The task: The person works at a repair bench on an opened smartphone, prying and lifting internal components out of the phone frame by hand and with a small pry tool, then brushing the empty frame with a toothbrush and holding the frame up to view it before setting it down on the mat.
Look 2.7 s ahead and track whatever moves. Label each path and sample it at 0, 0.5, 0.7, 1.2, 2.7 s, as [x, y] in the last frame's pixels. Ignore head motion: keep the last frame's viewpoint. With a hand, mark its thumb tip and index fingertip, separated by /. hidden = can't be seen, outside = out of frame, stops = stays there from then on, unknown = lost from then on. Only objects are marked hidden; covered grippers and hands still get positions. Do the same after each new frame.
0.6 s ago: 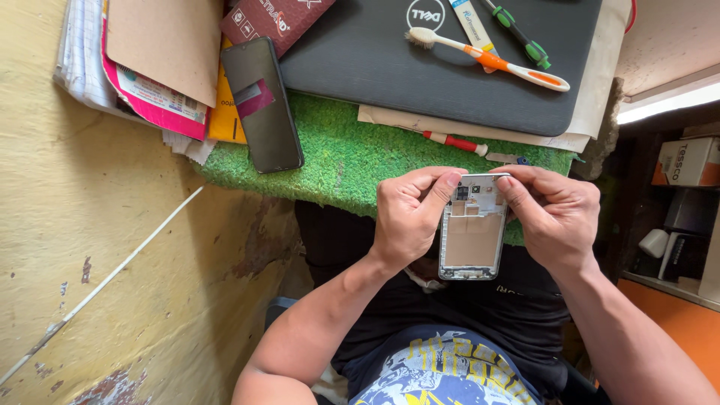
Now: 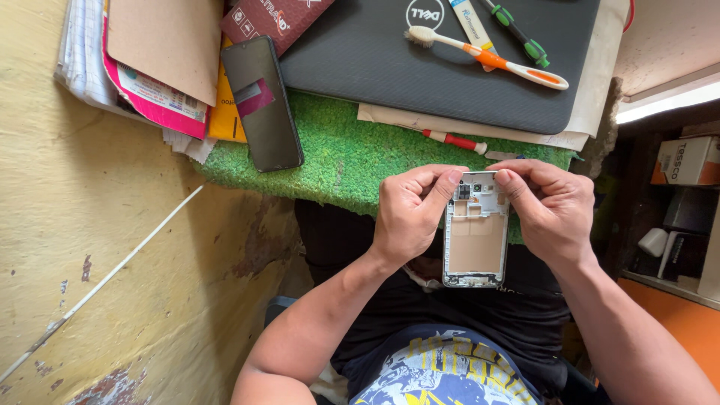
opened smartphone frame: [475, 230] [470, 224] [472, 220] [460, 207] [454, 215]
left hand: [455, 173]/[467, 171] [465, 189]/[468, 175] [460, 185]/[464, 168] [449, 177]/[452, 160] [450, 177]/[455, 159]
right hand: [500, 173]/[494, 168] [500, 174]/[495, 167] [488, 187]/[492, 163] [469, 205]/[458, 184] [482, 199]/[459, 190]

